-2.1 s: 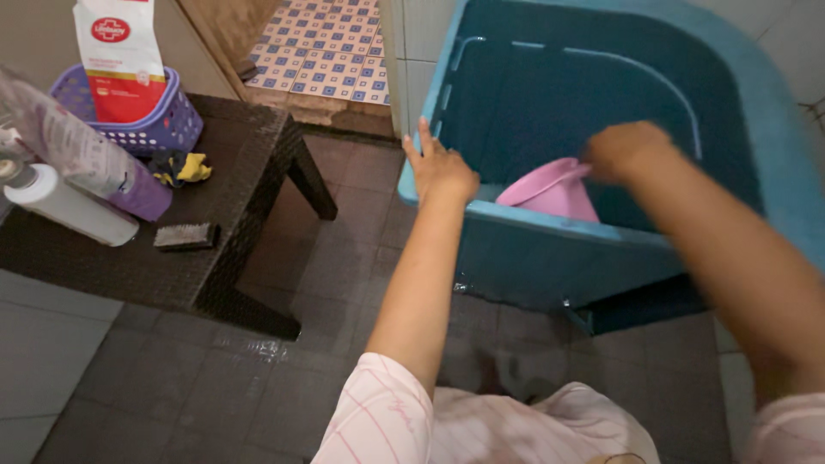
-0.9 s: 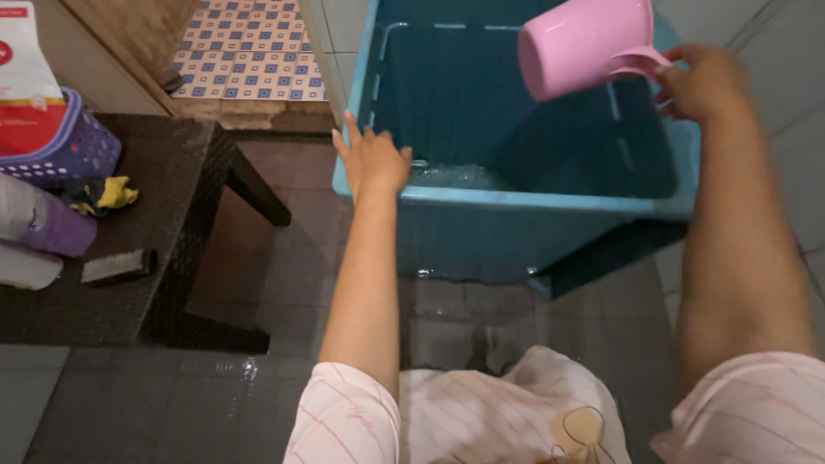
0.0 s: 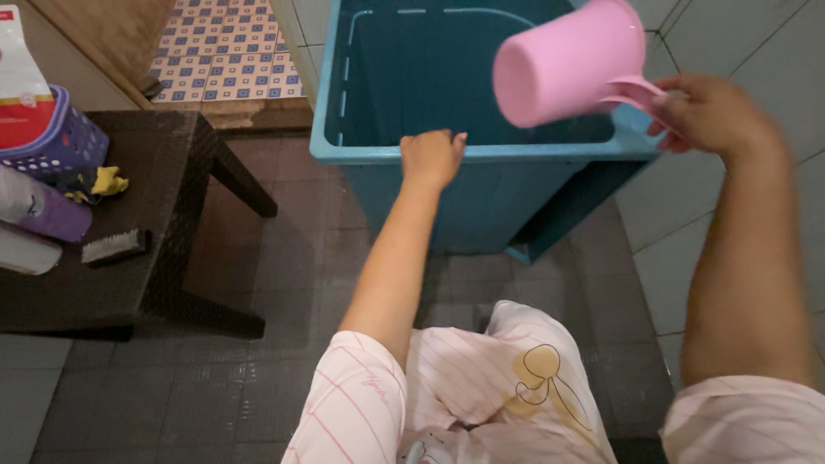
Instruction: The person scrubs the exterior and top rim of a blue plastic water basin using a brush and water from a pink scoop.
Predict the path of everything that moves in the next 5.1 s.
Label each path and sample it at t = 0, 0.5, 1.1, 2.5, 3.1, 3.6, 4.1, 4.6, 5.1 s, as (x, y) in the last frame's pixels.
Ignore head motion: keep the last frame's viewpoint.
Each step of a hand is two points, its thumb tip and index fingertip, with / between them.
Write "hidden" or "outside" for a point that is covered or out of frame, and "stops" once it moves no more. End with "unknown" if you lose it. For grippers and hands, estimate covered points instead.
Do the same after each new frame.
pink plastic water scoop: (570, 64) (437, 26) (361, 49) outside outside outside outside (111, 406) (259, 228)
blue plastic water basin: (477, 110) (485, 107) (359, 307) stops
left hand: (462, 135)/(447, 149) (403, 126)/(392, 132) (374, 132)/(385, 131) outside outside outside outside (141, 455)/(156, 450) (266, 283)/(250, 264)
right hand: (661, 98)/(659, 88) (498, 70)/(486, 64) (392, 136)/(401, 96) outside outside outside outside (201, 408)/(199, 398) (266, 269)/(251, 293)

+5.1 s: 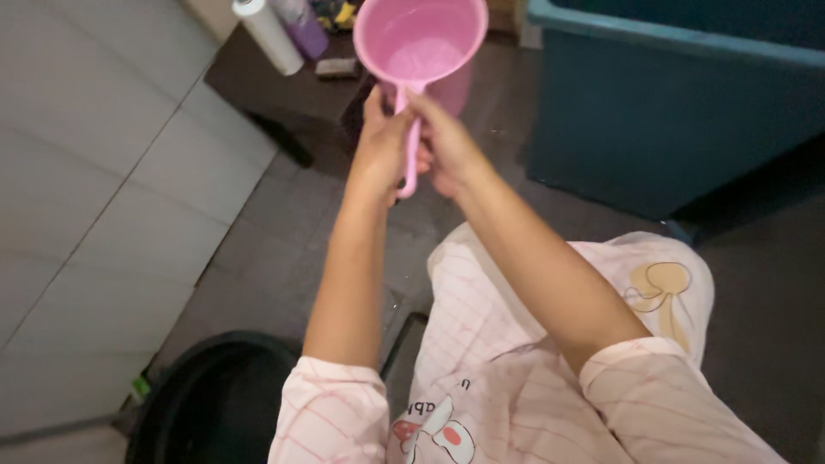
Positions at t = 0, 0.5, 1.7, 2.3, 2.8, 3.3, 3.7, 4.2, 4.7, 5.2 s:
pink plastic water scoop: (420, 45) outside outside outside outside outside outside outside outside outside
blue plastic water basin: (677, 90) (677, 90) outside outside outside outside outside outside outside outside
left hand: (408, 110)/(395, 91) outside (781, 59)/(752, 40) (718, 22)/(675, 38) (706, 31)/outside (793, 99)/(819, 36) (795, 92)/(821, 24) (799, 42)/outside (780, 52)/outside (780, 56)/outside
right hand: (415, 92)/(392, 115) (656, 6)/(625, 12) outside outside outside outside outside (808, 97)/(801, 96) outside outside

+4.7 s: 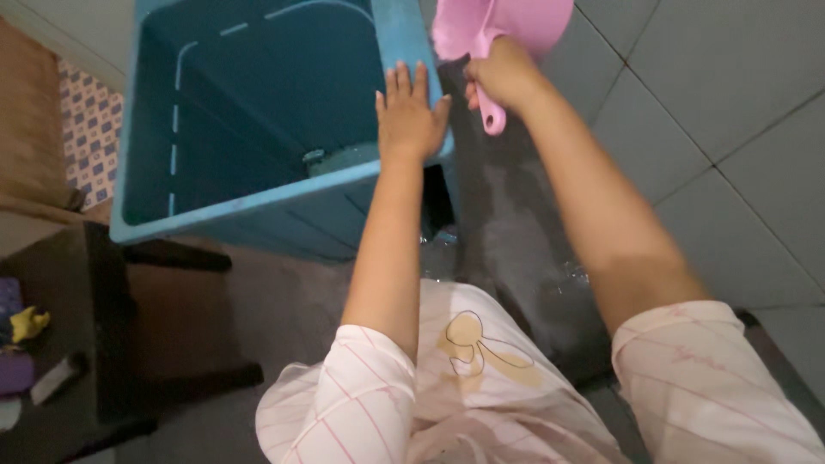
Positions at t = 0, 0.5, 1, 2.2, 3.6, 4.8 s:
pink plastic water scoop: (500, 22) (527, 21) (492, 35) (525, 39) (389, 48) (244, 107)
blue plastic water basin: (284, 122) (283, 127) (297, 133) (330, 129) (340, 147) (394, 125)
left hand: (446, 98)/(416, 63) (449, 100)/(417, 61) (462, 108)/(430, 70) (517, 105)/(429, 76) (260, 212)/(242, 201) (255, 191)/(221, 184)
right hand: (470, 71)/(470, 72) (484, 50)/(482, 48) outside/(477, 7) (534, 53)/(531, 49) (447, 80)/(445, 70) (269, 71)/(282, 55)

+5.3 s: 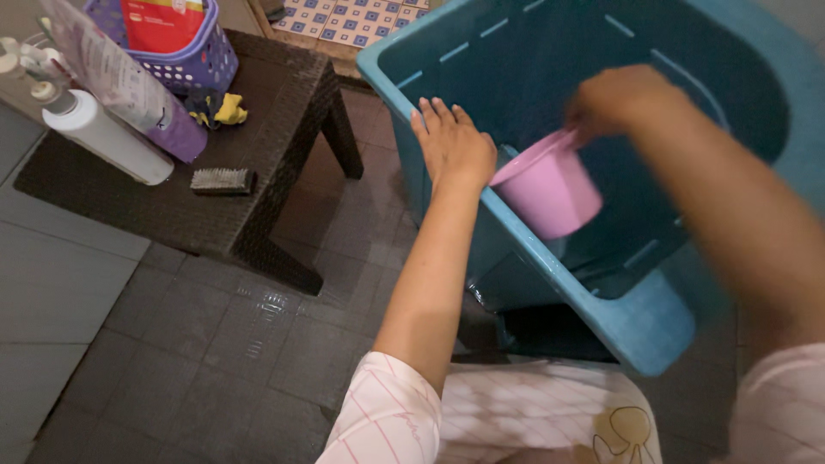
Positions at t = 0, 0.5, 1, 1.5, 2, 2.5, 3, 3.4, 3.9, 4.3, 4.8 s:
pink plastic water scoop: (548, 184) (682, 38) (644, 21) (335, 120) (109, 241) (149, 203) stops
blue plastic water basin: (599, 161) (592, 156) (582, 140) (591, 150) (591, 150) (591, 150) (591, 150) (594, 117) (672, 124) (681, 136) (663, 142)
left hand: (479, 134)/(451, 103) (485, 130)/(457, 105) (482, 118)/(450, 90) (396, 217)/(359, 211) (384, 235)/(347, 218) (418, 243)/(383, 224) (600, 201)/(500, 188) (556, 193)/(483, 167) (514, 150)/(484, 103) (500, 119)/(499, 75) (500, 109)/(482, 75)
right hand: (577, 146)/(581, 121) (754, 92)/(769, 71) (758, 64)/(750, 50) (457, 138)/(438, 91) (231, 236)/(193, 218) (268, 222)/(257, 171) (672, 150)/(679, 134) (686, 156)/(685, 169) (674, 194)/(676, 202) (645, 205)/(662, 184) (622, 169)/(633, 155)

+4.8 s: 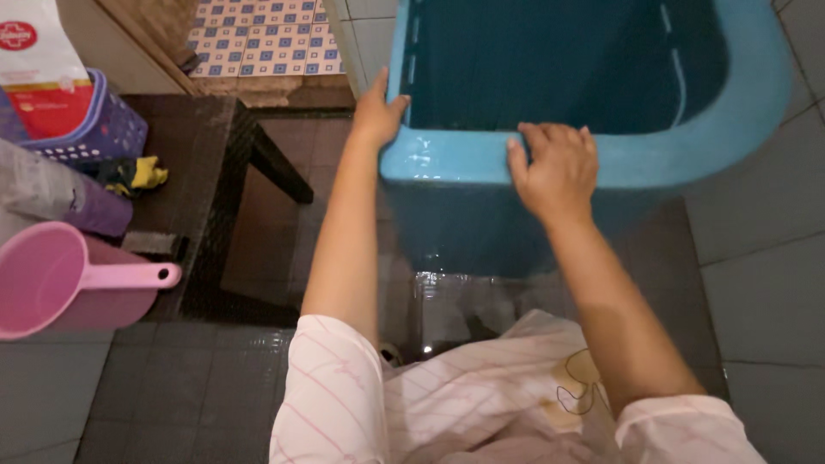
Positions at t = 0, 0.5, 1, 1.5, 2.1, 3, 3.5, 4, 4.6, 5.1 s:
blue plastic water basin: (561, 103) (552, 100) (537, 114) (453, 163) (453, 163) (453, 163) (512, 140) (511, 148) (496, 138) (502, 147)
small black scrub brush: (155, 244) (155, 244) (155, 244) (155, 244) (161, 219) (412, 199) (533, 208) (679, 188) (700, 190) (671, 252)
left hand: (405, 98)/(382, 67) (391, 129)/(375, 119) (340, 226)/(325, 217) (257, 253)/(225, 267) (231, 247)/(197, 257) (380, 204)/(365, 176) (455, 170)/(447, 156) (444, 167)/(436, 160) (431, 159)/(424, 152) (444, 151)/(434, 143)
right hand: (511, 143)/(522, 126) (526, 115)/(528, 106) (575, 102)/(578, 96) (270, 229)/(260, 213) (204, 232)/(198, 202) (412, 197)/(417, 165) (504, 196)/(515, 170) (629, 173)/(646, 155) (648, 175)/(683, 151) (619, 214)/(673, 208)

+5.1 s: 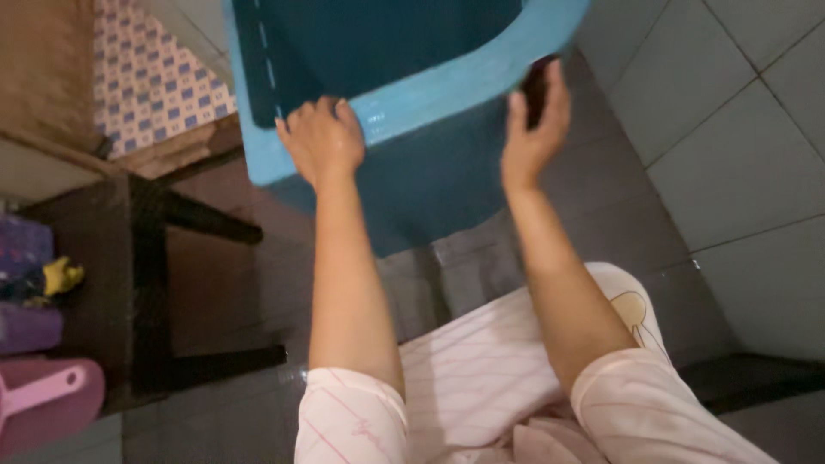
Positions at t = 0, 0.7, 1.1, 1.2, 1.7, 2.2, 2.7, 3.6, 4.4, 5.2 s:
blue plastic water basin: (400, 84) (394, 78) (395, 88) (391, 88) (386, 88) (393, 84) (392, 78) (376, 79) (378, 76) (383, 74)
small black scrub brush: (538, 88) (504, 104) (403, 146) (462, 122) (382, 163) (402, 148) (506, 137) (488, 170) (479, 148) (483, 152)
left hand: (342, 105)/(333, 104) (332, 100)/(325, 101) (330, 99)/(325, 102) (327, 101)/(321, 104) (325, 106)/(321, 110) (329, 106)/(323, 107) (328, 99)/(324, 101) (455, 64)/(428, 57) (457, 61)/(431, 54) (446, 68)/(422, 46)
right hand: (516, 92)/(553, 62) (491, 107)/(544, 82) (398, 159)/(413, 132) (452, 124)/(492, 99) (381, 177)/(395, 152) (393, 165)/(414, 134) (507, 135)/(535, 126) (487, 161)/(509, 156) (474, 154)/(500, 142) (477, 153)/(508, 142)

